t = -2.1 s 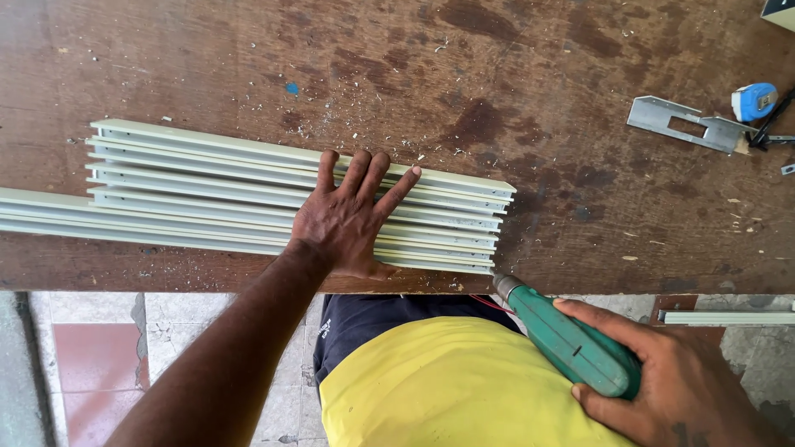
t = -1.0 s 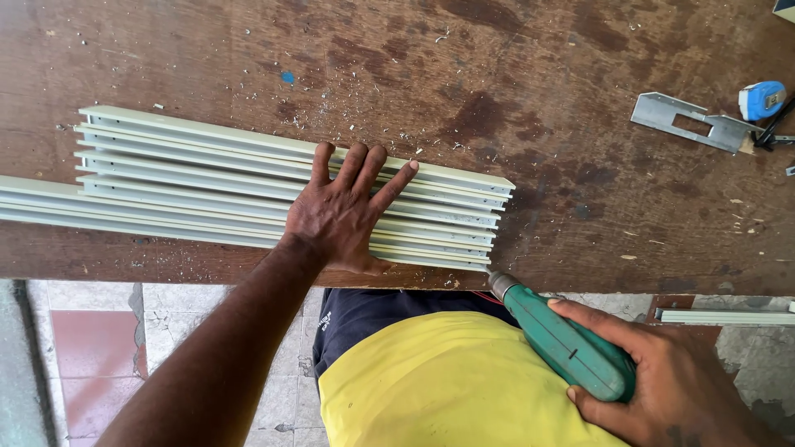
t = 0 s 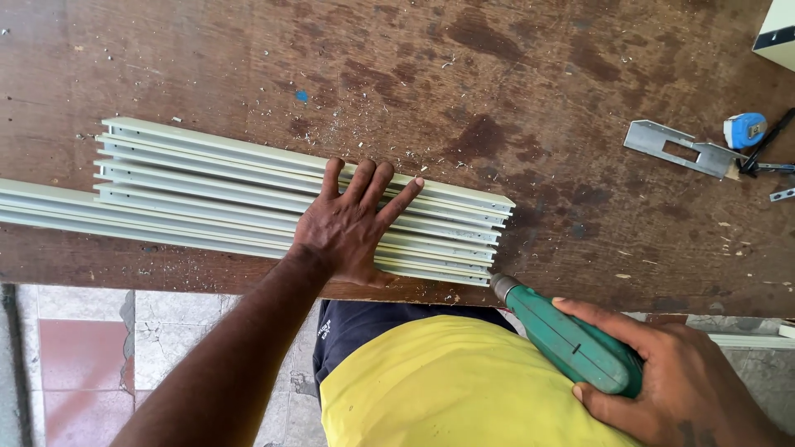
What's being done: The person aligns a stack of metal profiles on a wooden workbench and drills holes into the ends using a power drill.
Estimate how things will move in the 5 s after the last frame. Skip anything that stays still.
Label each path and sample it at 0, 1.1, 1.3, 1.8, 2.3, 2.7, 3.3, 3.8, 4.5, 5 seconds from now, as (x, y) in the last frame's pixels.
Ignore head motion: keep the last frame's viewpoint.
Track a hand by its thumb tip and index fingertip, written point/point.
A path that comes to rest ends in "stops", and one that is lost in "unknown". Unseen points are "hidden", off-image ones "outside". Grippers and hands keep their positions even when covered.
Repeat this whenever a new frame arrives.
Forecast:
green power drill: (566, 339) (561, 339) (561, 341) (558, 342) (563, 335) (570, 327) (564, 320) stops
right hand: (582, 396)/(570, 308) (584, 397)/(564, 314) (572, 399)/(559, 310) (573, 401)/(559, 307) (586, 395)/(568, 305) (589, 385)/(577, 300) (580, 378)/(566, 293) (577, 380)/(558, 290) (573, 376)/(557, 287) (571, 379)/(552, 288)

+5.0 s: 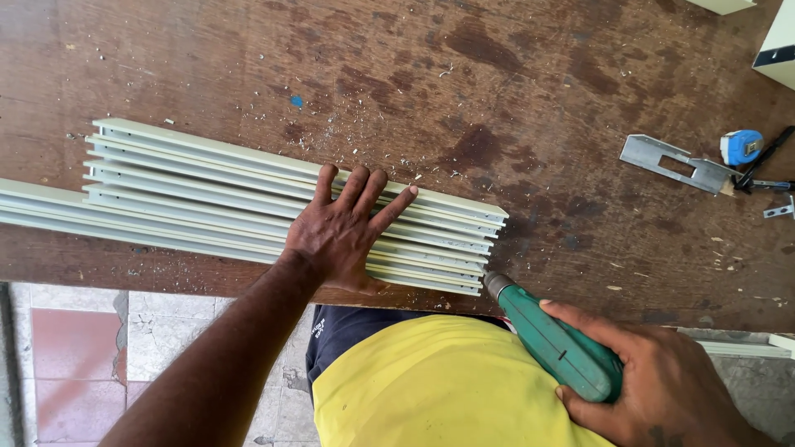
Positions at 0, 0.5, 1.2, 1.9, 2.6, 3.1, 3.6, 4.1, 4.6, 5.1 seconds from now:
green power drill: (553, 340) (559, 335) (567, 327) (558, 318) (559, 327) (556, 325) (554, 322) (560, 323) (573, 304) (571, 300)
left hand: (380, 298)/(408, 189) (380, 299)/(409, 188) (415, 250)/(386, 180) stops
right hand: (562, 398)/(546, 304) (567, 389)/(554, 298) (581, 389)/(576, 303) (572, 377)/(558, 291) (569, 383)/(562, 295) (564, 380)/(556, 289) (564, 378)/(560, 292) (579, 378)/(571, 292) (587, 359)/(580, 274) (582, 352)/(577, 273)

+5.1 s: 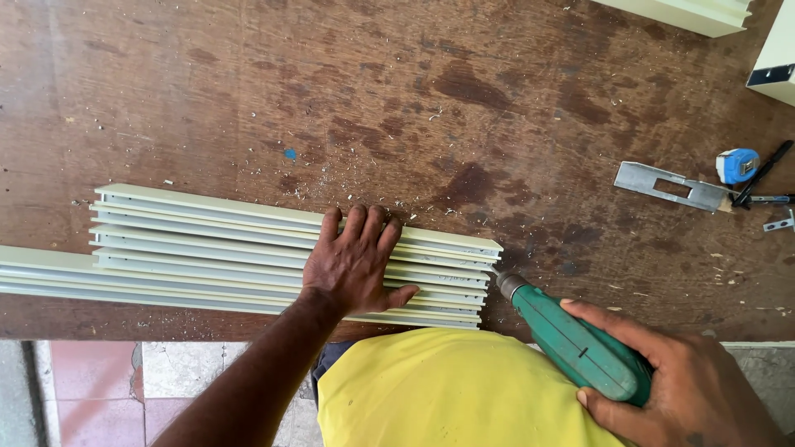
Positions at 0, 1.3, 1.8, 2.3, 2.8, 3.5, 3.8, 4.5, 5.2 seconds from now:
green power drill: (575, 340) (569, 340) (561, 342) (564, 349) (555, 338) (581, 328) (579, 328) (572, 333) (569, 327)
right hand: (588, 397)/(579, 311) (587, 400)/(576, 311) (579, 400)/(564, 308) (575, 406)/(561, 310) (572, 390)/(556, 302) (592, 384)/(587, 298) (590, 380)/(585, 296) (579, 386)/(571, 294) (584, 381)/(572, 296)

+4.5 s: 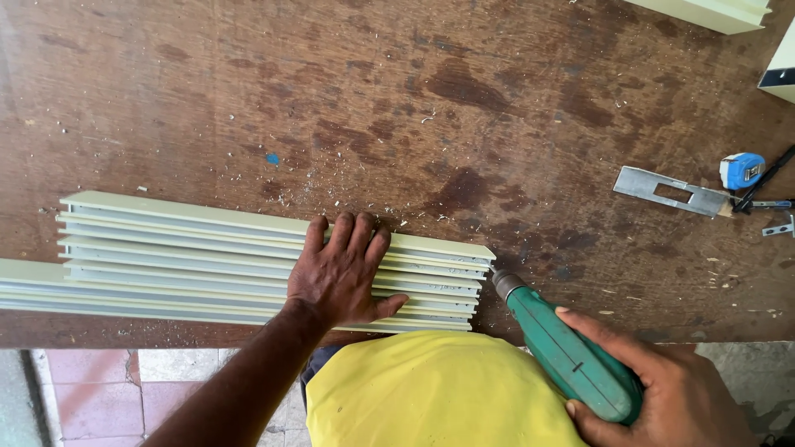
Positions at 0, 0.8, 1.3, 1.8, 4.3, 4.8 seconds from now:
green power drill: (566, 353) (564, 345) (578, 302) (586, 277) hidden outside
pair of long cream metal profiles: (139, 298) (139, 298) (139, 298) (139, 298) (167, 401) outside
left hand: (402, 300)/(376, 229) (403, 300)/(376, 229) (389, 315)/(356, 243) (332, 337)/(347, 248) outside unknown

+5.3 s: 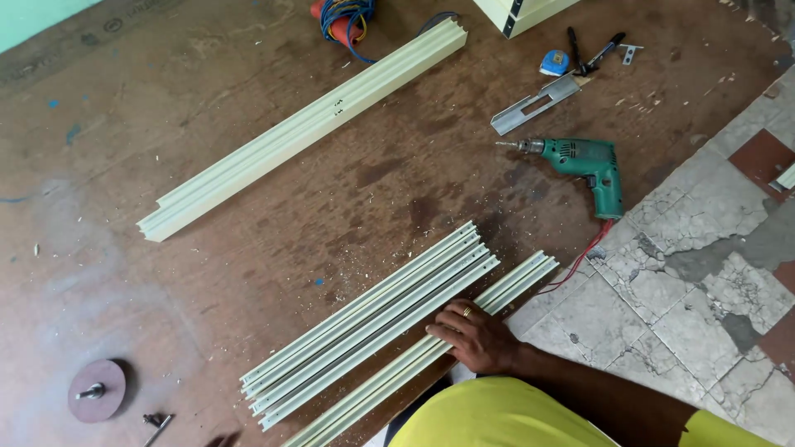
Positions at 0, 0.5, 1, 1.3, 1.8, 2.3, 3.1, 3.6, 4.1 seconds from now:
bunch of short cream metal profiles: (370, 323) (389, 346) (141, 205) (281, 317) (354, 320) (356, 313) (390, 309) (393, 309) (402, 309)
pair of long cream metal profiles: (385, 379) (423, 380) (423, 380) (423, 380) (423, 380) (423, 380) (387, 387) (382, 382) (372, 394)
left hand: outside/(234, 405) (415, 369)/(374, 307) (291, 245)/(203, 237) (311, 315)/(297, 287) (338, 303)/(345, 301) (407, 325)/(357, 272) (472, 344)/(422, 278) (450, 335)/(409, 272) (451, 342)/(405, 280)
right hand: (450, 344)/(430, 329) (514, 342)/(510, 320) (467, 299)/(459, 278) (427, 314)/(398, 271) (430, 274)/(399, 271) (458, 296)/(402, 252) (496, 286)/(505, 225) (497, 282)/(501, 224) (496, 269)/(482, 221)

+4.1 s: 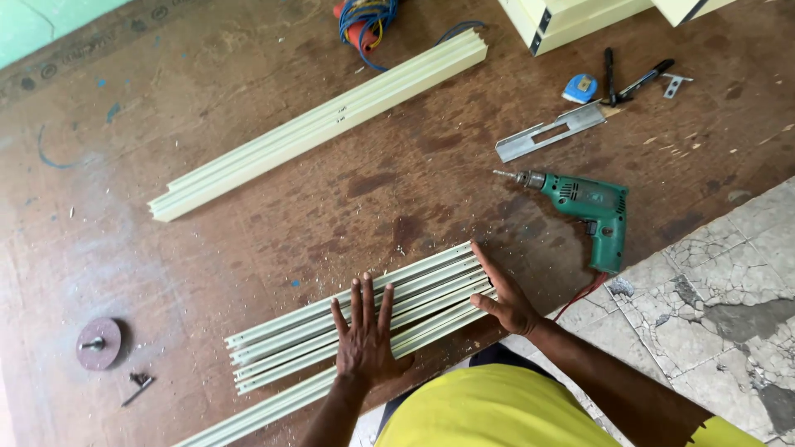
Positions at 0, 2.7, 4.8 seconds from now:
bunch of short cream metal profiles: (360, 318) outside outside
pair of long cream metal profiles: (304, 394) outside outside

